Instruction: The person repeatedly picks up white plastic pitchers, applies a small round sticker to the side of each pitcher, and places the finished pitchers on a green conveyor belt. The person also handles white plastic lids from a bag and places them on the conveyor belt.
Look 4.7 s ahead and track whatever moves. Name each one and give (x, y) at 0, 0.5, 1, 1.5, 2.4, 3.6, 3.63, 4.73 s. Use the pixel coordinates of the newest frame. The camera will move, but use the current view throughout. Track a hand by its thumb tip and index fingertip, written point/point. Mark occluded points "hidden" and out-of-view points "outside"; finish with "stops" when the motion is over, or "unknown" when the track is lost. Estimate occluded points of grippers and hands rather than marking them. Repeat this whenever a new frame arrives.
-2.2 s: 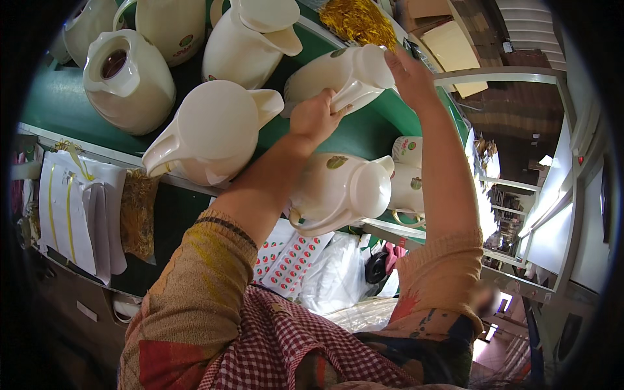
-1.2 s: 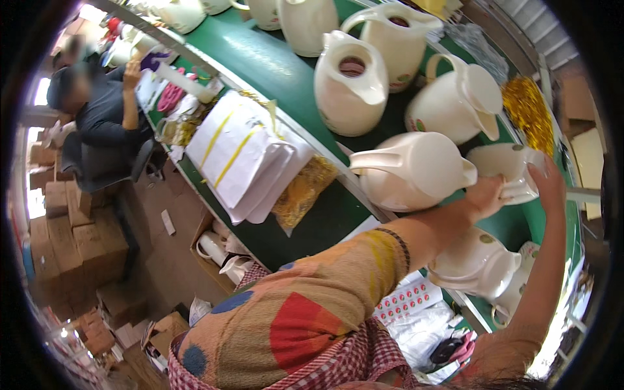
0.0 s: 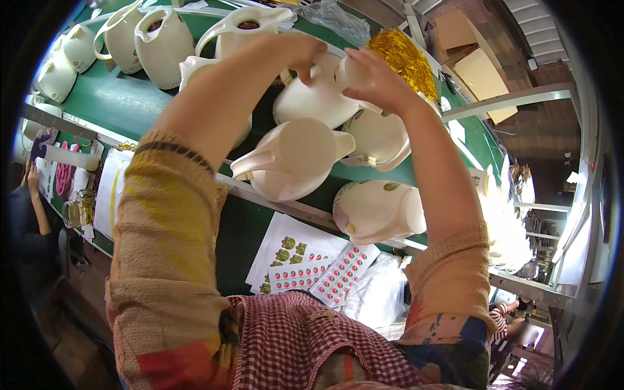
white plastic pitcher: (320, 93) (323, 105) (327, 109) (332, 110) (333, 111) (314, 107) (315, 106) (374, 174)
left hand: (304, 84)/(323, 55) (330, 100)/(335, 71) (337, 106)/(347, 76) (342, 106)/(344, 83) (344, 107)/(346, 79) (325, 102)/(319, 94) (317, 103)/(313, 91) (280, 293)/(298, 276)
right hand: (347, 95)/(346, 50) (361, 110)/(349, 67) (360, 94)/(371, 71) (387, 78)/(392, 91) (370, 97)/(372, 64) (311, 76)/(331, 58) (316, 78)/(336, 58) (332, 281)/(341, 273)

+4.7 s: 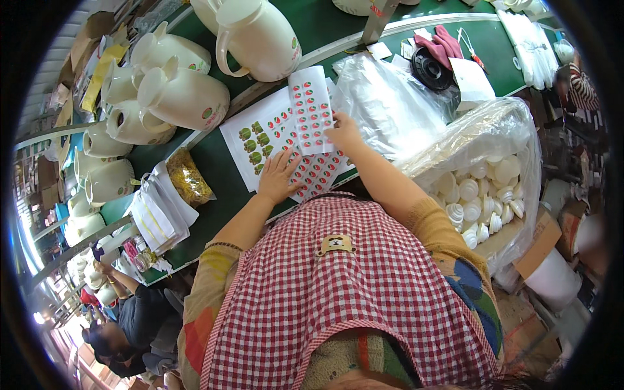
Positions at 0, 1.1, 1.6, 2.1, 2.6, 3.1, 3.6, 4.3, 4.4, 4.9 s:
sheet of red and green stickers: (311, 110) (348, 174) (327, 185) (338, 174) (349, 157) (317, 164) (333, 173) (316, 162) (316, 163) (314, 176)
round red and green sticker: hidden hidden hidden (377, 171) (291, 190) (272, 198) (275, 206) (275, 191) (269, 190) (263, 207)
round red and green sticker: hidden hidden hidden hidden hidden hidden (387, 172) (282, 179) (276, 178) (272, 196)
left hand: (299, 183)/(298, 156) (312, 165)/(314, 159) (323, 180)/(327, 174) (329, 178)/(331, 172) (343, 166)/(346, 155) (328, 169)/(331, 153) (332, 175)/(334, 156) (329, 159)/(327, 145) (324, 157)/(325, 146) (321, 177)/(324, 173)
right hand: (327, 132)/(333, 119) (383, 153)/(385, 129) (335, 187)/(335, 173) (355, 169)/(355, 160) (308, 203)/(299, 194) (344, 180)/(346, 162) (362, 168)/(359, 162) (350, 173)/(347, 159) (347, 181)/(347, 158) (338, 192)/(338, 171)

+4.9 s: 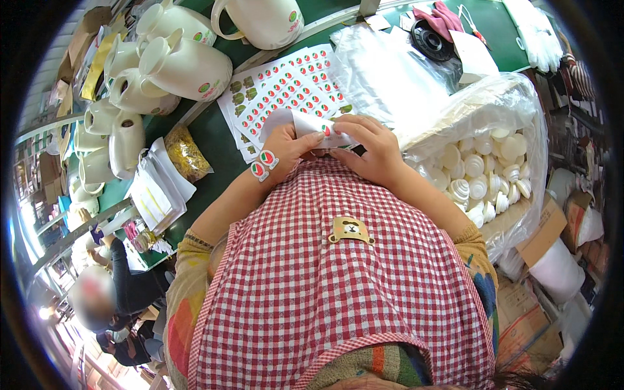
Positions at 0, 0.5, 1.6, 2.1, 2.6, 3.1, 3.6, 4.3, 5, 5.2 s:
sheet of red and green stickers: (308, 127) (291, 117) (302, 114) (296, 105) (298, 106) (306, 67) (310, 88) (309, 92) (318, 70) (319, 69)
round red and green sticker: (258, 170) (270, 173) (264, 160) (265, 159) (267, 159) (298, 107) (264, 134) (262, 141) (291, 110) (289, 110)
round red and green sticker: (267, 158) (281, 163) (270, 149) (271, 149) (276, 149) (306, 95) (268, 122) (268, 131) (297, 97) (295, 98)
round red and green sticker: hidden hidden (282, 138) (283, 141) (289, 142) (318, 84) (276, 111) (278, 122) (307, 85) (304, 85)
round red and green sticker: hidden hidden hidden hidden (366, 126) (275, 138) (254, 167) (254, 174) (278, 148) (276, 146)
round red and green sticker: hidden hidden hidden hidden hidden hidden hidden (385, 120) (285, 127) (290, 134)
left hand: (318, 136)/(322, 135) (327, 138)/(331, 136) (315, 124)/(319, 116) (314, 128)/(321, 116) (319, 128)/(326, 114) (335, 84)/(335, 80) (311, 107)/(321, 89) (310, 115)/(321, 94) (335, 94)/(332, 89) (326, 85)/(332, 81)
right hand: (336, 151)/(335, 128) (336, 145)/(338, 135) (338, 125)/(341, 113) (336, 140)/(337, 128) (351, 123)/(350, 120) (296, 145)/(290, 138) (351, 114)/(354, 102) (365, 111)/(360, 107) (305, 135)/(297, 126) (310, 139)/(306, 134)

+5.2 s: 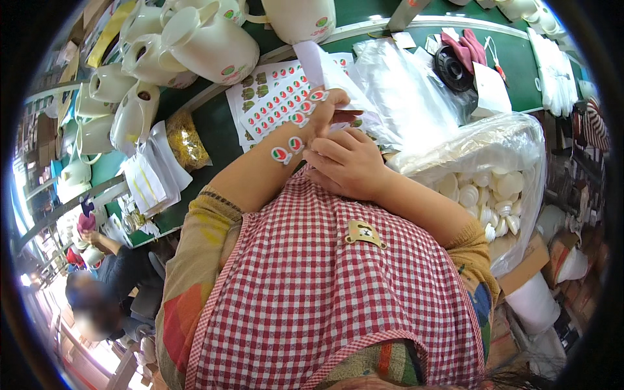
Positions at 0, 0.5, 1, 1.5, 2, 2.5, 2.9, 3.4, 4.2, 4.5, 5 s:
white plastic pitcher: (298, 18) (298, 18) (298, 18) (298, 18) (298, 18) (298, 18) (298, 18) (298, 18) (316, 2) (359, 65) (370, 117)
sheet of red and green stickers: (336, 81) (323, 103) (318, 105) (301, 62) stops
round red and green sticker: (298, 119) (259, 145) (259, 145) (217, 145) (275, 154) (267, 148) (279, 150) (283, 144) (246, 29) (232, 54) (270, 80)
round red and green sticker: (306, 107) (264, 136) (267, 134) (224, 137) (285, 141) (274, 135) (288, 139) (295, 134) (252, 18) (246, 41) (285, 73)
round red and green sticker: (318, 96) (270, 127) (249, 129) (235, 131) (299, 133) (287, 123) (303, 128) (310, 127) (265, 9) (266, 34) (301, 71)
round red and green sticker: (280, 154) (249, 177) (248, 178) (209, 175) (256, 189) (250, 183) (259, 184) (260, 174) (234, 62) (208, 101) (241, 115)
round red and green sticker: (295, 143) (261, 167) (261, 168) (217, 164) (270, 180) (265, 173) (273, 175) (276, 166) (248, 49) (226, 87) (258, 107)
round red and green sticker: hidden hidden hidden (381, 117) (350, 110) (364, 107) (351, 104) (358, 105) (392, 71) (417, 102) (463, 93)
left hand: (341, 99)/(347, 96) (307, 127)/(321, 105) (305, 130)/(321, 107) (258, 127)/(255, 124) (341, 119)/(349, 118) (329, 107)/(336, 114) (342, 111)/(349, 113) (344, 112)/(347, 103) outside (329, 30)/(325, 31) (345, 79)/(340, 81)
right hand: (318, 159)/(316, 154) (355, 148)/(359, 134) (364, 148)/(358, 143) (388, 122)/(390, 120) (354, 125)/(357, 118) (370, 117)/(374, 110) (359, 123)/(359, 110) (364, 107)/(364, 107) (401, 75)/(396, 70) (428, 100)/(423, 97) (468, 95)/(465, 90)

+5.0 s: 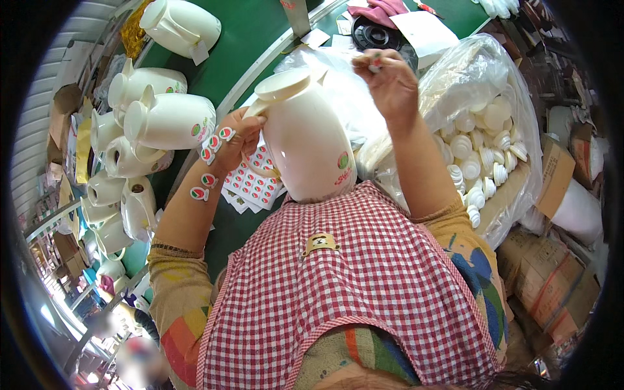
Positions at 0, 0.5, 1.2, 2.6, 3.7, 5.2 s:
white plastic pitcher: (182, 26) (182, 26) (182, 26) (182, 26) (202, 42) (298, 137)
white plastic pitcher: (306, 136) (315, 121) (312, 118) (229, 0) outside outside
round red and green sticker: (207, 155) (240, 106) (270, 95) (227, 52) (197, 82) (270, 122)
round red and green sticker: (215, 142) (246, 94) (275, 82) (234, 41) (196, 69) (275, 108)
round red and green sticker: (226, 134) (256, 82) (285, 71) (245, 30) (200, 53) (315, 170)
round red and green sticker: (199, 193) (231, 146) (260, 137) (216, 89) (200, 122) (262, 165)
round red and green sticker: (209, 180) (243, 130) (273, 121) (226, 75) (206, 104) (274, 149)
round red and green sticker: (375, 63) (333, 150) (327, 145) hidden hidden hidden
left hand: (264, 118)/(263, 121) (284, 72)/(296, 75) (306, 59)/(324, 70) (256, 16)/(248, 13) (201, 17)/(206, 18) (301, 80)/(302, 87)
right hand: (383, 62)/(375, 60) (338, 143)/(339, 146) (330, 142)/(330, 145) (366, 144)/(370, 144) (348, 114)/(345, 105) (319, 164)/(316, 164)

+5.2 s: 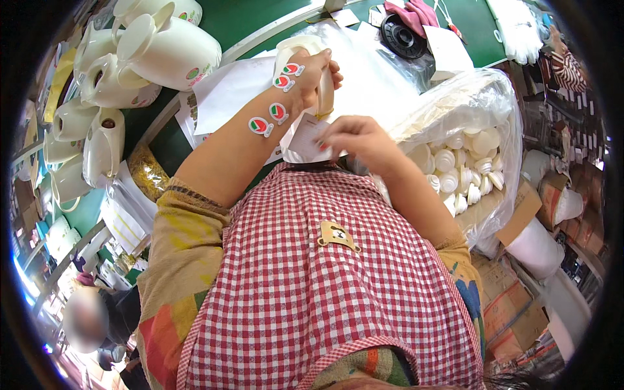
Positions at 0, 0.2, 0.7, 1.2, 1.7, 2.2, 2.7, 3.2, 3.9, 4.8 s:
white plastic pitcher: (312, 105) (312, 103) (311, 104) (313, 101) outside outside outside outside outside hidden
white plastic pitcher: (170, 53) (170, 53) (170, 53) (170, 53) (170, 53) (170, 53) (170, 53) (227, 10) (335, 69) (324, 89)
round red and green sticker: (283, 83) (279, 83) (277, 85) (277, 86) outside outside (121, 122) (169, 94) (323, 122) (284, 56)
round red and green sticker: (293, 69) (290, 70) (288, 72) (287, 74) outside outside (125, 108) (177, 76) (355, 126) (338, 126)
round red and green sticker: (323, 144) (325, 154) (330, 132) (328, 130) outside hidden hidden hidden hidden hidden
round red and green sticker: (259, 126) (256, 126) (254, 128) (254, 129) (205, 39) outside (126, 157) (161, 145) (284, 162) (261, 96)
round red and green sticker: (278, 112) (275, 112) (272, 115) (271, 116) (224, 22) outside (128, 141) (174, 124) (307, 151) (280, 82)
left hand: (332, 51)/(329, 58) (335, 53)/(330, 58) (335, 53)/(330, 60) (336, 54)/(329, 59) outside outside (133, 79)/(125, 67) (237, 8)/(241, 1) (386, 96)/(369, 76) (331, 32)/(337, 40)
right hand: (329, 138)/(324, 138) (327, 151)/(324, 153) (332, 130)/(331, 131) (331, 126)/(347, 114) (370, 132)/(372, 128) (366, 134)/(368, 127) (324, 132)/(321, 120) (355, 111)/(353, 96) (363, 118)/(365, 110) (342, 125)/(342, 126)

